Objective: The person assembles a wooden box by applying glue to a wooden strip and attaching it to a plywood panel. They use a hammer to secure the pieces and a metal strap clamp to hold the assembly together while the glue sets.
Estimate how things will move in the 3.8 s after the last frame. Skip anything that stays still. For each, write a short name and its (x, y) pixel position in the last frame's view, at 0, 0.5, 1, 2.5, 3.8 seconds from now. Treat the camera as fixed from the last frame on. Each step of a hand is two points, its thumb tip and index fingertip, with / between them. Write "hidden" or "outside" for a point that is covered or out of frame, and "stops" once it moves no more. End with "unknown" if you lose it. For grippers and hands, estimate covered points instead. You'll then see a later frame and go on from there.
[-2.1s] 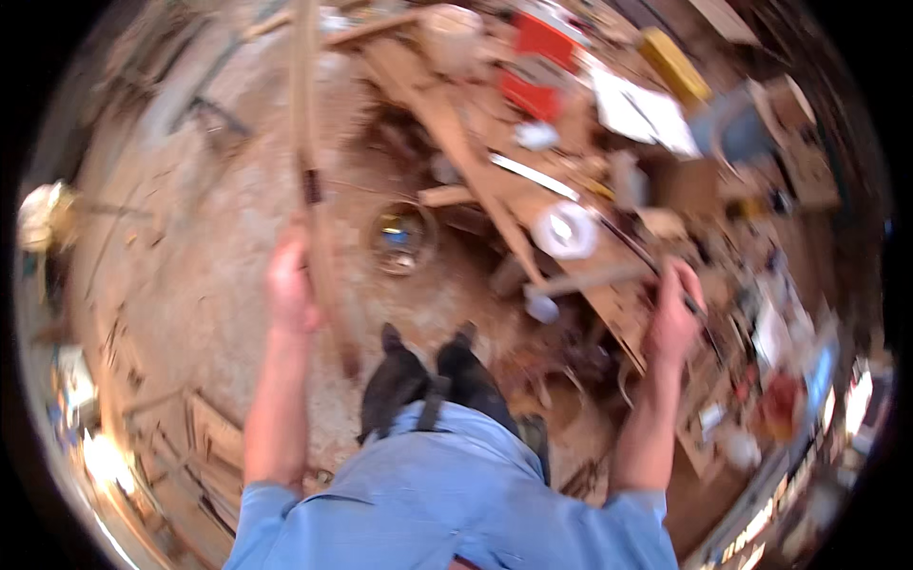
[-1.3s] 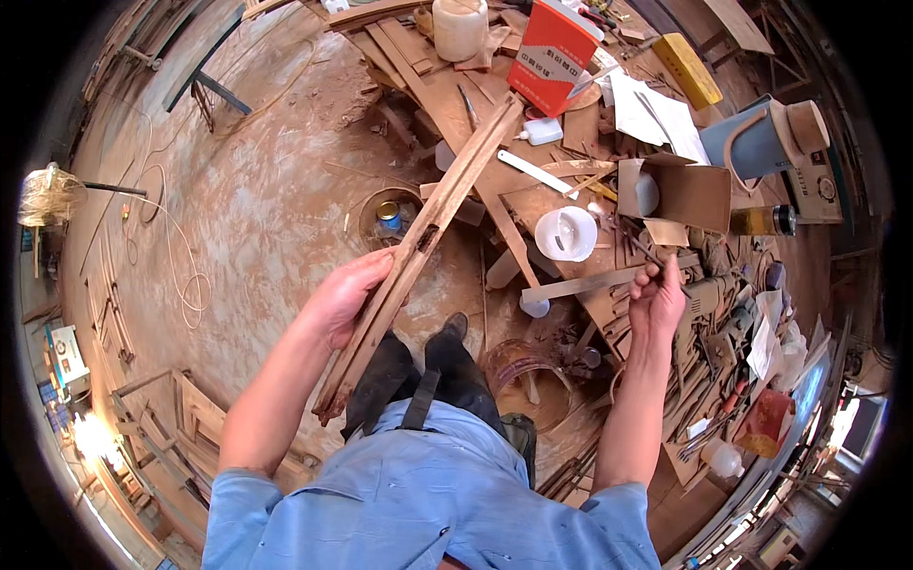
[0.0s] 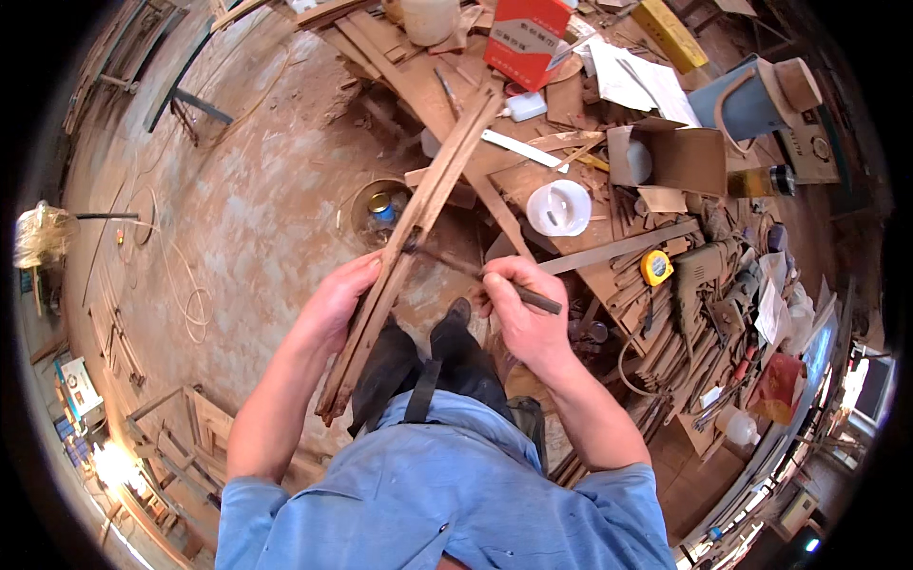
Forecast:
grooved wooden strip: (408, 239) (387, 259) (226, 336) (309, 547) (303, 547)
thin dark glue brush: (485, 275) (634, 224) (621, 205) hidden hidden
plywood panel: hidden hidden hidden (267, 541) (277, 525)
claw hammer: hidden hidden hidden (257, 537) (262, 518)
left hand: (382, 260)/(399, 252) (356, 286)/(375, 283) (228, 345)/(250, 334) (310, 542)/(312, 539) (303, 541)/(308, 536)
right hand: (486, 281)/(483, 282) (651, 215)/(641, 222) (638, 202)/(624, 209) (231, 519)/(221, 520) (238, 515)/(223, 505)

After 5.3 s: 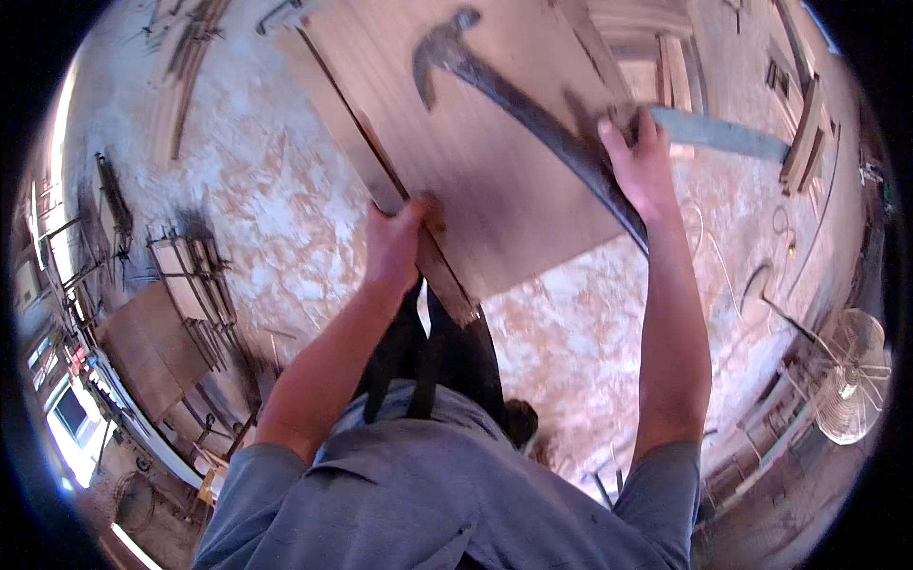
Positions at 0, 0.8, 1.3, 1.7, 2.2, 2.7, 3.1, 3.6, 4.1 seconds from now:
grooved wooden strip: (385, 190) (373, 163) (377, 168) (362, 242) (542, 224) outside outside outside outside
plywood panel: (478, 135) (486, 90) (492, 106) (450, 139) (497, 101) (566, 54) (546, 37) (546, 43) (536, 45)
claw hammer: (528, 114) (512, 194) (353, 299) (406, 389) (534, 509) hidden hidden hidden (872, 333)
left hand: (426, 199)/(419, 189) (312, 140)/(308, 78) (339, 104)/(372, 99) (300, 179)/(338, 153) (201, 50)/outside outside outside outside outside
right hand: (596, 127)/(636, 110) (511, 259)/(540, 258) (325, 328)/(351, 327) (359, 391)/(372, 392) (449, 500)/(469, 481) (737, 562)/(766, 476) unknown

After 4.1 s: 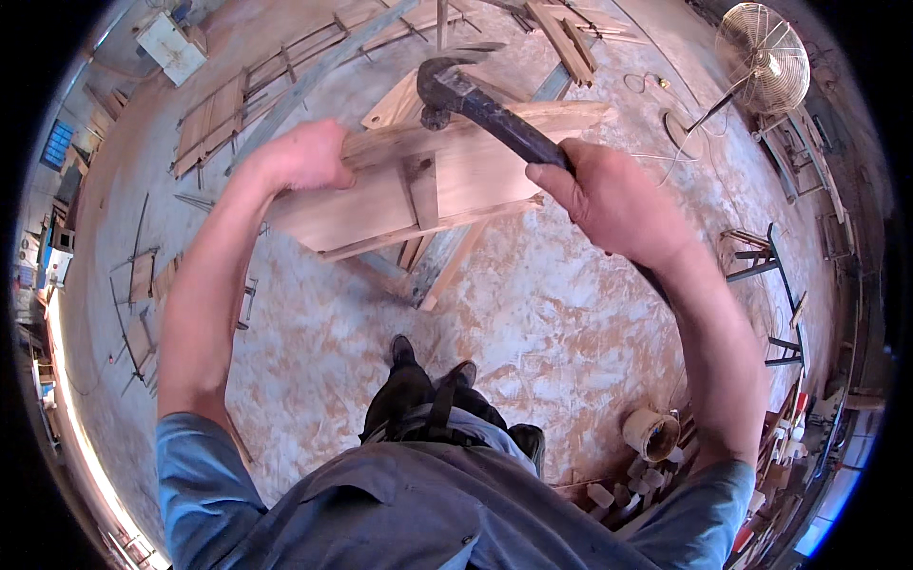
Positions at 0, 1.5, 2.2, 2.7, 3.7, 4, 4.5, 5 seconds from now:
grooved wooden strip: (432, 140) (430, 357) (435, 310) (439, 306) (421, 321) (437, 312) stops
plywood panel: (432, 192) (435, 270) (421, 236) (431, 227) (398, 244) (417, 232) (427, 231) (428, 228)
claw hammer: (528, 142) (517, 342) (516, 346) (483, 297) (609, 332) (594, 332) (594, 327) (592, 324)
left hand: (343, 179)/(342, 159) (396, 360)/(401, 337) (366, 321)/(370, 292) (400, 348)/(395, 302) (403, 312)/(401, 291) (383, 315)/(388, 287) (377, 314)/(383, 287) (374, 318)/(384, 284)
right hand: (539, 169)/(572, 182) (499, 355)/(497, 349) (499, 356)/(502, 356) (469, 318)/(484, 311) (613, 311)/(607, 325) (596, 306)/(588, 317) stops

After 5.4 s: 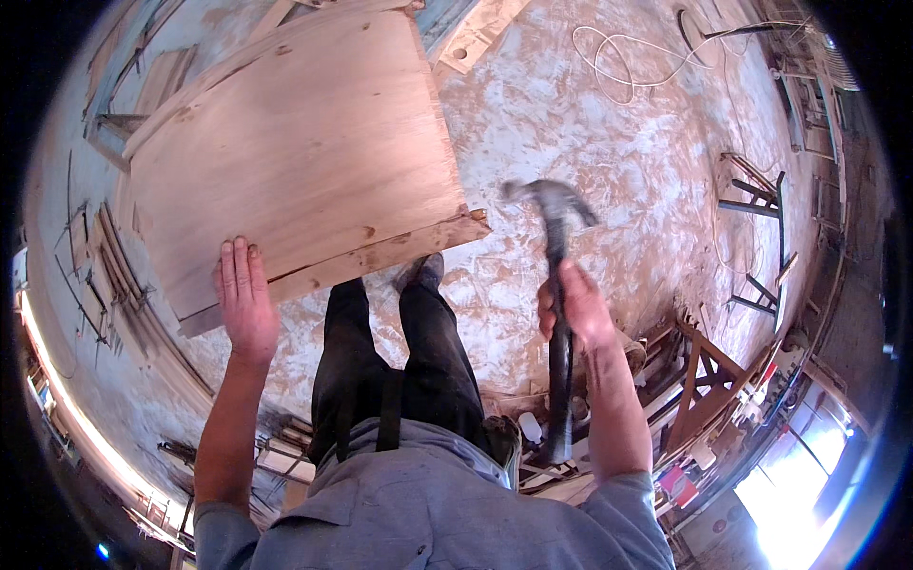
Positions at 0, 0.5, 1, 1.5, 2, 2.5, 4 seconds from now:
grooved wooden strip: (340, 266) (338, 267) (304, 282) (288, 286) (283, 288) (305, 278) (334, 266)
plywood panel: (295, 147) (289, 147) (258, 169) (241, 179) (235, 183) (265, 164) (293, 143)
claw hammer: (558, 292) (548, 293) (575, 296) (478, 330) (394, 320) (475, 362) (559, 300)
left hand: (252, 286)/(250, 245) (257, 279)/(253, 244) (284, 274)/(272, 242) (270, 278)/(256, 240) (266, 283)/(250, 245) (262, 278)/(247, 246) (247, 278)/(240, 240)
right hand: (566, 259)/(552, 274) (556, 261)/(544, 281) (583, 255)/(568, 259) (488, 366)/(494, 343) (393, 341)/(390, 314) (464, 388)/(466, 360) (563, 254)/(549, 279)

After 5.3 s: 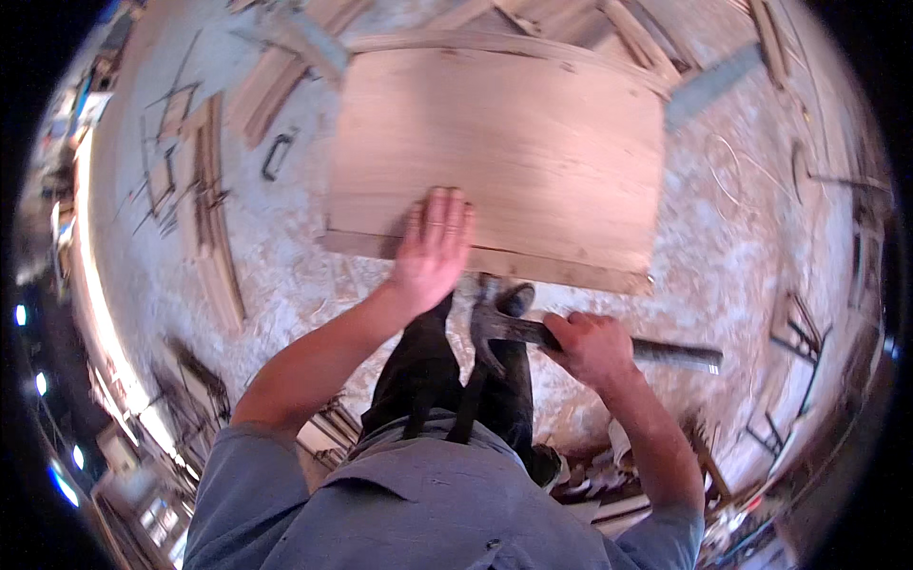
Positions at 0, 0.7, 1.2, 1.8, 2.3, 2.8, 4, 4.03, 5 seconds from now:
grooved wooden strip: (485, 261) (466, 264) (460, 288) (494, 273) (437, 289) (443, 283) hidden hidden hidden
plywood panel: (496, 150) (494, 145) (469, 163) (487, 168) (484, 178) (476, 176) hidden hidden hidden
claw hammer: (578, 341) (633, 272) (635, 259) (477, 166) (468, 170) (456, 167) hidden hidden hidden
left hand: (458, 245)/(463, 208) (365, 140)/(358, 147) (326, 179)/(336, 181) (319, 176)/(329, 170) (320, 144)/(329, 145) (306, 139)/(318, 143) (662, 315)/(651, 309) (670, 311)/(659, 306) (798, 330)/(796, 321)
right hand: (546, 352)/(558, 331) (658, 217)/(655, 230) (634, 214)/(640, 231) (464, 176)/(488, 178) (454, 185)/(474, 189) (449, 194)/(458, 185) (676, 478)/(666, 479) (677, 482)/(666, 482) (785, 454)/(780, 452)

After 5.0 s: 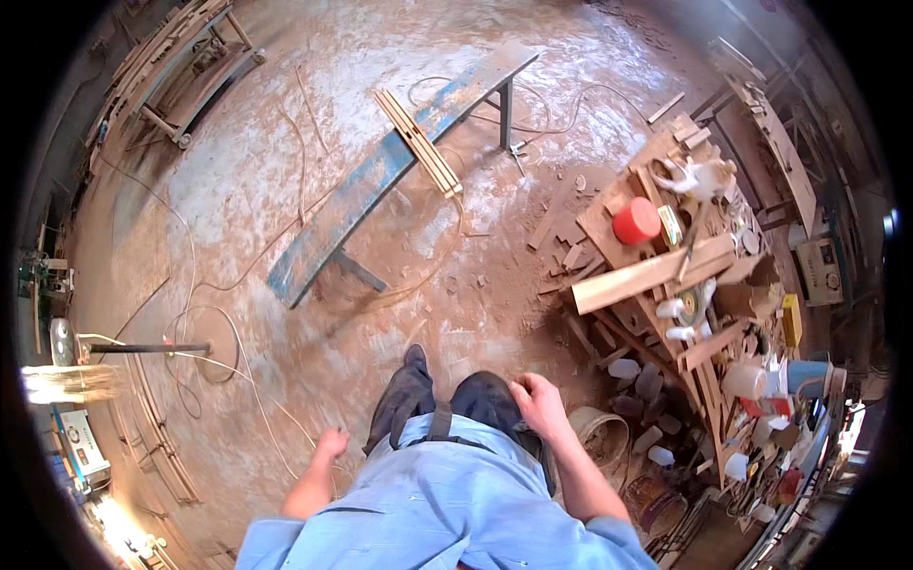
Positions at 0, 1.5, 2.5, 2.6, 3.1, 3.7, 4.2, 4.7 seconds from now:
short wooden slat: hidden (753, 63) (767, 76) (769, 84) (763, 82) (754, 79) (669, 9) (690, 104)
short wooden slat: hidden (757, 111) (757, 111) (757, 111) (753, 108) (747, 103) (627, 50) (463, 104)
left hand: (350, 433)/(346, 433) (590, 47)/(590, 47) (742, 104)/(737, 100) (744, 111)/(739, 106) (753, 129)/(750, 125) (743, 98)/(753, 112) (642, 60)/(653, 74) (625, 144)/(623, 171)
right hand: (514, 387)/(518, 385) (663, 93)/(658, 96) (698, 121)/(694, 119) (690, 111)/(686, 110) (682, 84)/(674, 81) (670, 73)/(665, 80) (642, 65)/(639, 75) (432, 109)/(447, 118)

